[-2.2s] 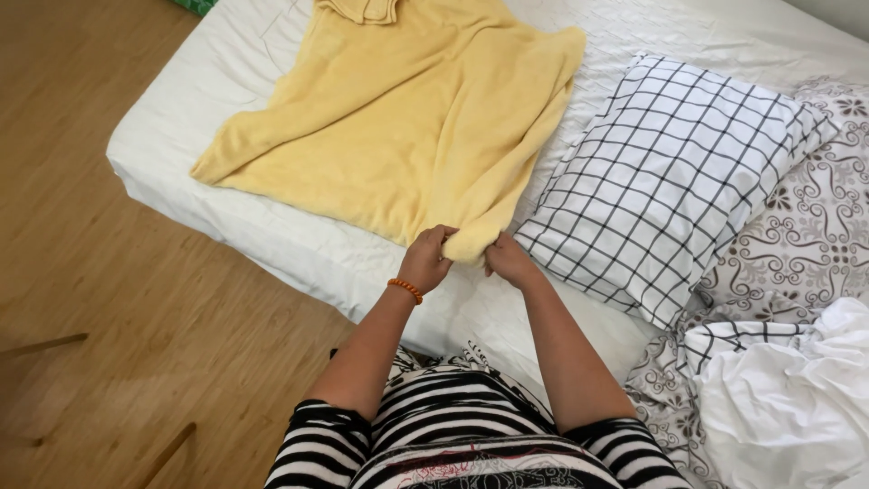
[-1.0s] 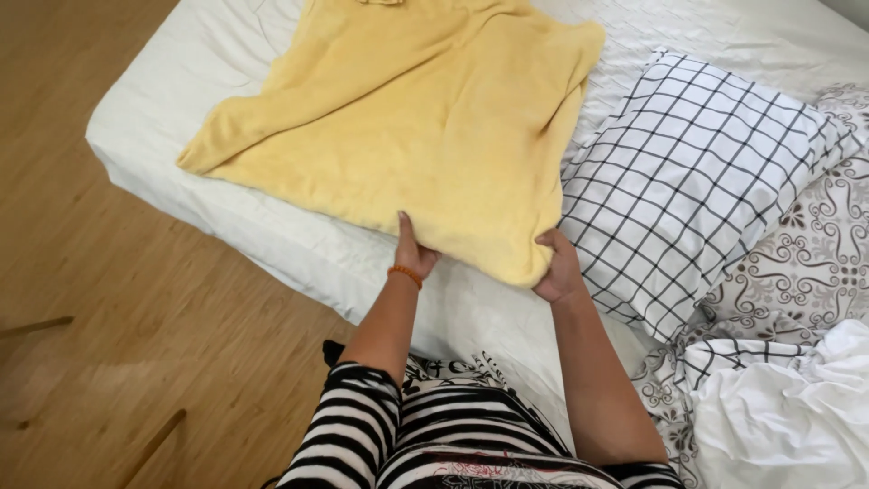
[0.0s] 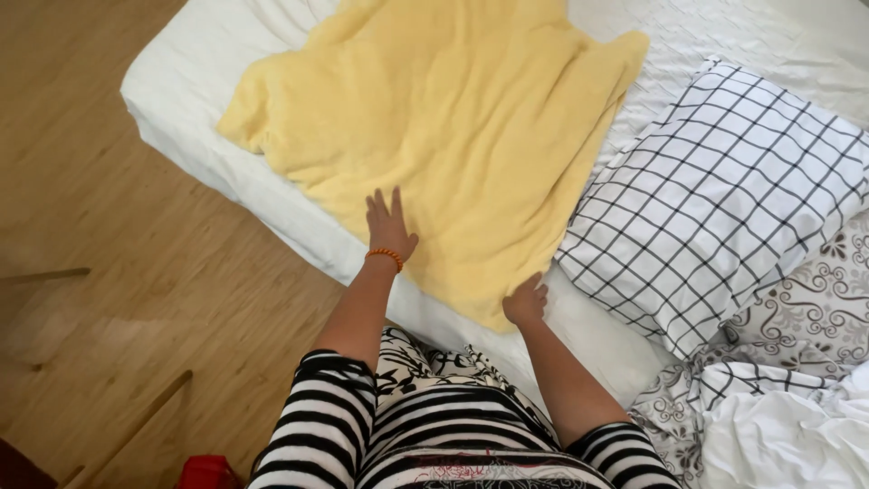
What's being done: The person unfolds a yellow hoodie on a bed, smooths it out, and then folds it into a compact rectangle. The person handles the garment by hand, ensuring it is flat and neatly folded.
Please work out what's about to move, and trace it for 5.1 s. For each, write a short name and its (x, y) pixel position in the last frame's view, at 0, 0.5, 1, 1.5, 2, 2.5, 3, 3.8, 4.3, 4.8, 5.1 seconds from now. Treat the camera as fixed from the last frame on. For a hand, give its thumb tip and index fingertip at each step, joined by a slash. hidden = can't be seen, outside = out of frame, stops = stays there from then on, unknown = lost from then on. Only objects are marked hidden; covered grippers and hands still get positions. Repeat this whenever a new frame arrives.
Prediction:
yellow fleece garment: (441, 136) (442, 122) (442, 122) (442, 122) (442, 122) (457, 131) (446, 121) (402, 67) (406, 45) stops
left hand: (414, 236)/(387, 188) (361, 231)/(379, 184) (283, 209)/(292, 161) (231, 181)/(249, 147) (254, 163)/(253, 136) (272, 146)/(271, 144) (261, 105)/(281, 115) outside (285, 73)/(301, 26) (345, 141)/(368, 105) (378, 175)/(402, 145)
right hand: (504, 297)/(543, 273) (444, 269)/(457, 231) (362, 237)/(372, 198) (294, 219)/(305, 182) (290, 197)/(299, 164) (287, 188)/(284, 165) (267, 166)/(280, 143) (189, 71)/(186, 47) (286, 109)/(316, 83) (392, 208)/(420, 197) (429, 236)/(453, 230)

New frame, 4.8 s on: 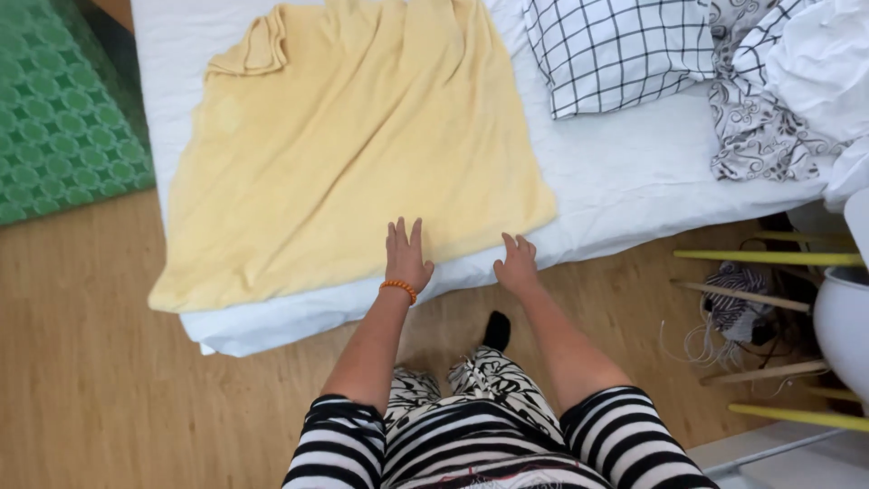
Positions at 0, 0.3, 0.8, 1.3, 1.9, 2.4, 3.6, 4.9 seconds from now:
yellow fleece garment: (353, 149) (353, 149) (353, 149) (365, 143) (400, 138) (391, 164) stops
left hand: (429, 263)/(415, 219) (471, 257)/(462, 217) (489, 255)/(482, 221) (483, 256)/(478, 224) (513, 244)/(521, 213) (513, 243)/(504, 207) (334, 315)/(316, 268) (234, 254)/(248, 212)
right hand: (497, 266)/(505, 235) (531, 253)/(540, 228) (545, 228)/(555, 212) (535, 214)/(534, 218) (598, 205)/(588, 194) (561, 219)/(579, 181) (374, 293)/(370, 245) (286, 261)/(290, 215)

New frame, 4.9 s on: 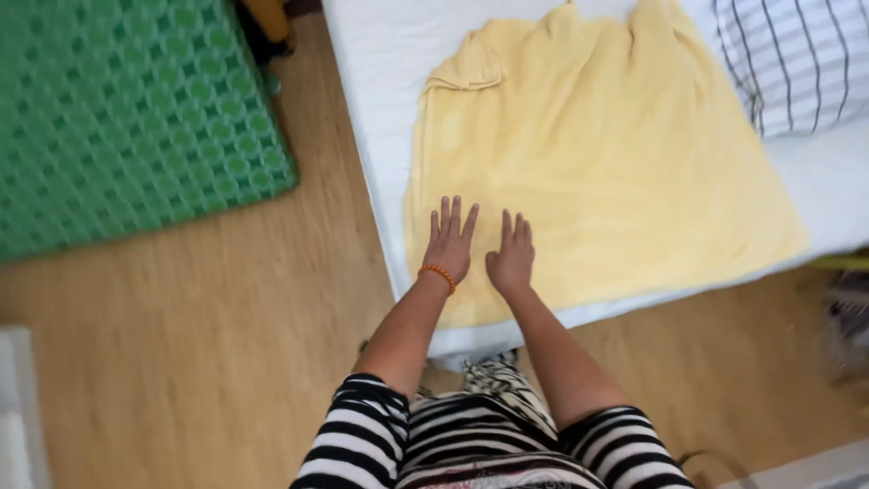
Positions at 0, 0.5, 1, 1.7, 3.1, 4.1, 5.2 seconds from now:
yellow fleece garment: (597, 163) (597, 163) (597, 163) (597, 163) (597, 163) (597, 163) (552, 97)
left hand: (452, 243)/(474, 202) (417, 239)/(451, 203) (390, 219)/(422, 188) (318, 118)/(345, 83) (421, 86)/(449, 79) (442, 64)/(452, 63) (417, 33)/(427, 30)
right hand: (492, 252)/(506, 206) (460, 276)/(485, 235) (416, 246)/(445, 210) (341, 149)/(370, 118) (430, 124)/(463, 111) (425, 104)/(448, 95) (461, 79)/(454, 82)

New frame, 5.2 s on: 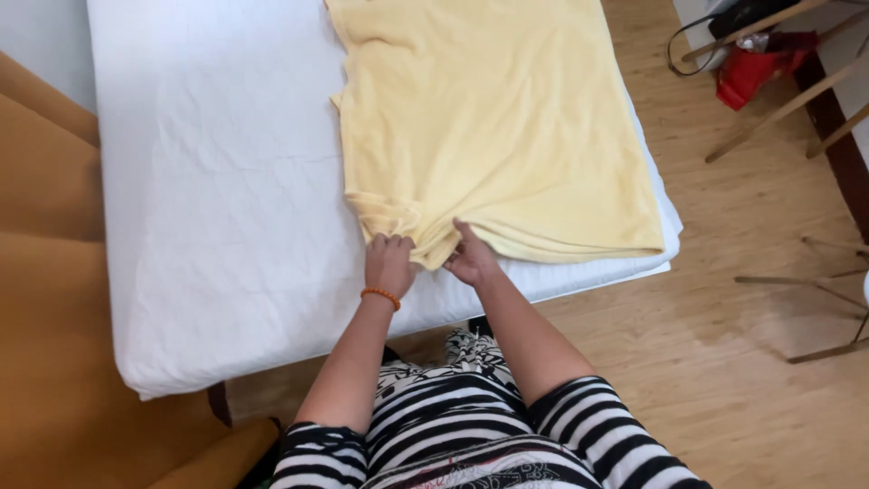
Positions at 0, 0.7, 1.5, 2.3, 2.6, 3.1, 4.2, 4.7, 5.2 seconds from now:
yellow fleece garment: (489, 115) (490, 102) (457, 122) (450, 148) (444, 143) outside (384, 157) (394, 173) (386, 91)
left hand: (409, 260)/(411, 246) (391, 222)/(423, 244) (347, 233)/(354, 225) (303, 264)/(300, 251) (344, 256)/(360, 266) outside (296, 289)/(297, 292) (309, 269)/(316, 265) (235, 215)/(246, 202)
right hand: (461, 217)/(444, 224) (451, 212)/(447, 214) (473, 225)/(464, 225) (530, 250)/(526, 240) (523, 259)/(522, 250) (611, 23)/outside (525, 227)/(514, 225) (509, 229)/(504, 222) (585, 151)/(567, 128)

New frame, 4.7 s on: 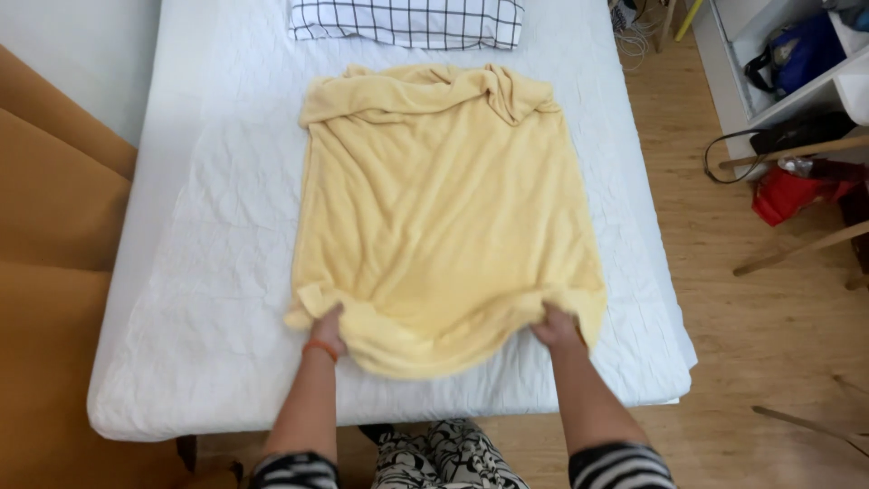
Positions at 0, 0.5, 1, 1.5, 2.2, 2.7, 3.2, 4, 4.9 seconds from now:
yellow fleece garment: (441, 217) (459, 150) (450, 224) (435, 224) (433, 219) (481, 218) (534, 223) (526, 195) (526, 195)
left hand: (342, 297)/(348, 293) (296, 237)/(306, 225) (323, 344)/(317, 341) (327, 331)/(283, 324) (508, 327)/(513, 280) (525, 333)/(537, 314) (582, 343)/(595, 332) (485, 341)/(488, 324) (442, 285)/(449, 275)
right hand: (545, 296)/(540, 287) (648, 242)/(633, 216) (580, 347)/(572, 336) (549, 332)/(540, 321) (525, 293)/(520, 283) (585, 280)/(570, 274) (683, 314)/(670, 302) (569, 346)/(564, 312) (520, 286)/(516, 275)

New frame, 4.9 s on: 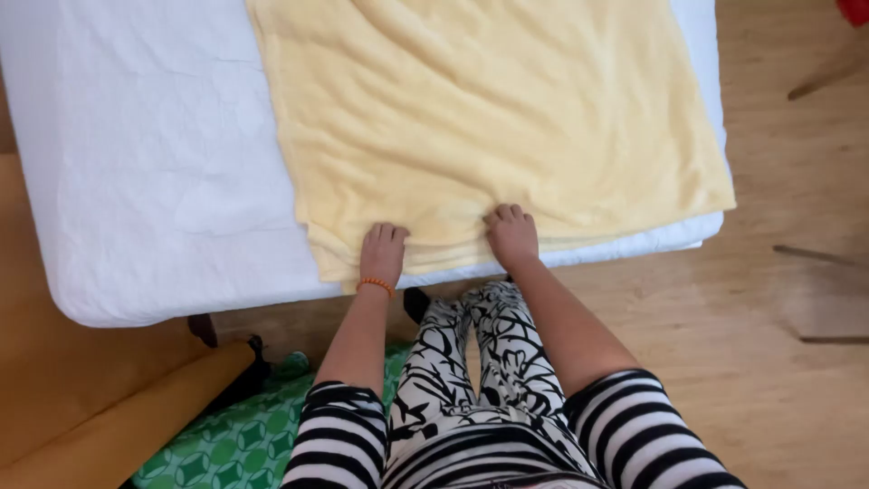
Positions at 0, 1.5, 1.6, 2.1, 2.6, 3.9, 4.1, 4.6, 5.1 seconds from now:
yellow fleece garment: (482, 88) (455, 133) (461, 137) (477, 159) (477, 159) (494, 162) (486, 174) (486, 174) (519, 193)
left hand: (397, 245)/(404, 232) (305, 331)/(279, 310) (311, 337)/(281, 324) (428, 322)/(412, 278) (522, 304)/(500, 257) (661, 307)/(661, 251) (633, 298)/(646, 267) (674, 322)/(674, 305) (712, 375)/(702, 362)
right hand: (491, 232)/(486, 218) (449, 319)/(432, 305) (450, 325)/(435, 309) (519, 315)/(506, 287) (639, 259)/(636, 241) (647, 274)/(632, 263) (650, 275)/(632, 275) (651, 235)/(643, 224) (690, 295)/(667, 285)

